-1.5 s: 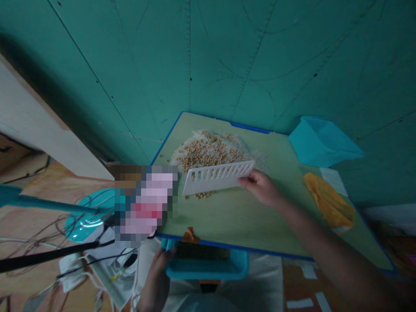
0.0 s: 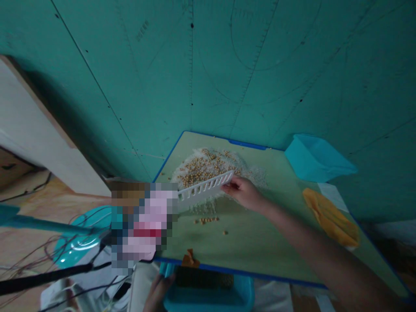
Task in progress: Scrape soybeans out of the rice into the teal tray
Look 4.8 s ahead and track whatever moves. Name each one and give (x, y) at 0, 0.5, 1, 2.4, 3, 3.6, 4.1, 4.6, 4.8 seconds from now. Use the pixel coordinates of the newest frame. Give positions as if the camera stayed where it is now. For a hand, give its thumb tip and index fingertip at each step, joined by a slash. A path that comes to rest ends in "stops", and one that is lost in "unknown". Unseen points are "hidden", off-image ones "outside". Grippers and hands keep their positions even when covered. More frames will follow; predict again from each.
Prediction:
white slotted plastic scraper: (204, 191) (203, 194) (214, 196) (223, 213) (229, 224) (285, 212) (298, 241) (270, 236) (264, 245)
teal tray with dark contents: (208, 289) (206, 288) (206, 288) (209, 288) (220, 294) (220, 292) (229, 288) (223, 290) (221, 293)
left hand: (173, 269)/(166, 274) (174, 273)/(165, 275) (171, 267)/(164, 269) (175, 265)/(174, 261) (184, 268)/(184, 259) (187, 267)/(180, 265) (195, 261)/(189, 261) (192, 268)/(190, 262) (187, 268)/(187, 264)
right hand: (220, 188)/(220, 188) (218, 189)/(221, 190) (234, 192)/(232, 188) (246, 217)/(241, 212) (253, 227)/(247, 222) (305, 226)/(298, 219) (319, 261)/(309, 259) (291, 261)/(282, 255) (286, 269)/(277, 263)

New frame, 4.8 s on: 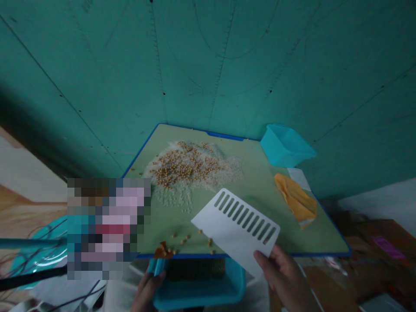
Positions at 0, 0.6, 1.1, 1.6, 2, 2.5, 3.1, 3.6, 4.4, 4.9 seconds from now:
white slotted plastic scraper: (237, 230) (222, 241) (231, 223) (211, 224) (228, 232) (254, 186) (251, 190) (245, 196) (237, 218) (228, 237)
teal tray with dark contents: (198, 282) (185, 282) (183, 282) (179, 283) (184, 283) (187, 283) (190, 282) (191, 280) (209, 281) (220, 283)
left hand: (162, 265)/(164, 260) (151, 271)/(151, 267) (140, 273)/(148, 263) (139, 274)/(144, 266) (143, 271)/(147, 265) unknown
right hand: (254, 248)/(249, 244) (242, 258)/(236, 254) (249, 238)/(243, 233) (232, 232)/(226, 229) (248, 231)/(242, 228) (267, 199)/(264, 194) (264, 202)/(261, 198) (261, 208)/(257, 204) (257, 231)/(251, 226) (254, 247)/(248, 244)

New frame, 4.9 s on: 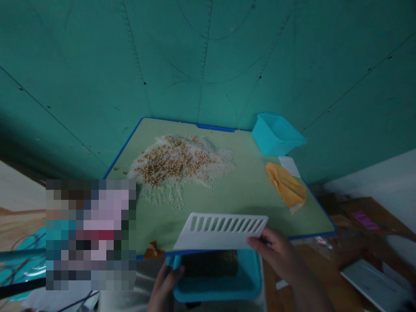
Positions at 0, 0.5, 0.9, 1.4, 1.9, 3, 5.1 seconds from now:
white slotted plastic scraper: (222, 231) (235, 164) (199, 156) (185, 154) (194, 159) (191, 172) (180, 175)
teal tray with dark contents: (216, 276) (204, 273) (201, 281) (195, 278) (196, 276) (195, 276) (192, 272)
soybeans mixed with rice: (176, 162) (176, 162) (176, 162) (166, 172) (165, 166) (165, 164) (165, 160)
left hand: (181, 263)/(180, 252) (169, 259)/(168, 251) (157, 278)/(158, 261) (155, 273)/(151, 269) (160, 264)/(158, 257) (158, 268)/(156, 256) (151, 265)/(155, 256)
right hand: (247, 238)/(241, 236) (252, 177)/(249, 175) (215, 162)/(218, 164) (205, 158)/(205, 157) (214, 158)/(212, 155) (212, 165)/(207, 167) (200, 162)/(194, 167)

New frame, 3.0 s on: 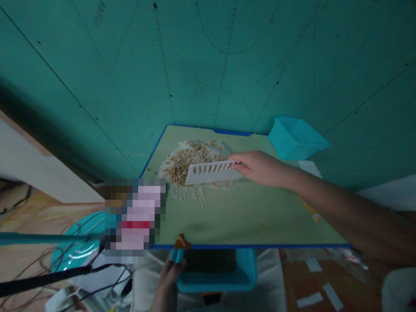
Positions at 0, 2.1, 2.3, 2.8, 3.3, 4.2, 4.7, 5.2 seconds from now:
white slotted plastic scraper: (213, 172) (204, 175) (196, 173) (193, 174) (194, 178) (189, 172) (191, 233) (188, 189)
teal tray with dark contents: (215, 270) (212, 265) (213, 266) (210, 267) (211, 267) (209, 267) stops
left hand: (183, 257)/(180, 248) (176, 254)/(179, 247) (178, 254)/(177, 248) (174, 254)/(176, 249) (179, 257)/(179, 251) (176, 259)/(177, 249) (178, 255)/(177, 249) (176, 261)/(171, 261)
right hand: (233, 165)/(228, 168) (222, 163)/(217, 167) (216, 161)/(211, 164) (211, 161)/(206, 166) (213, 162)/(208, 166) (211, 157)/(205, 161) (225, 253)/(211, 241) (214, 203)/(204, 198)

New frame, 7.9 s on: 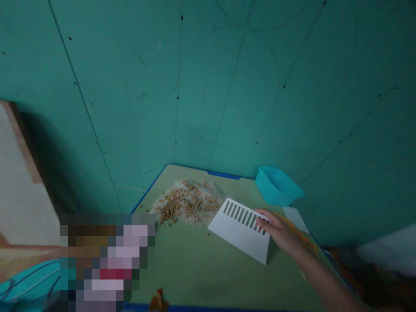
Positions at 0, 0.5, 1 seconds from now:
white slotted plastic scraper: (240, 229) (231, 237) (224, 265)
right hand: (256, 218)/(252, 215) (244, 224)/(240, 218) (238, 251)/(234, 241)

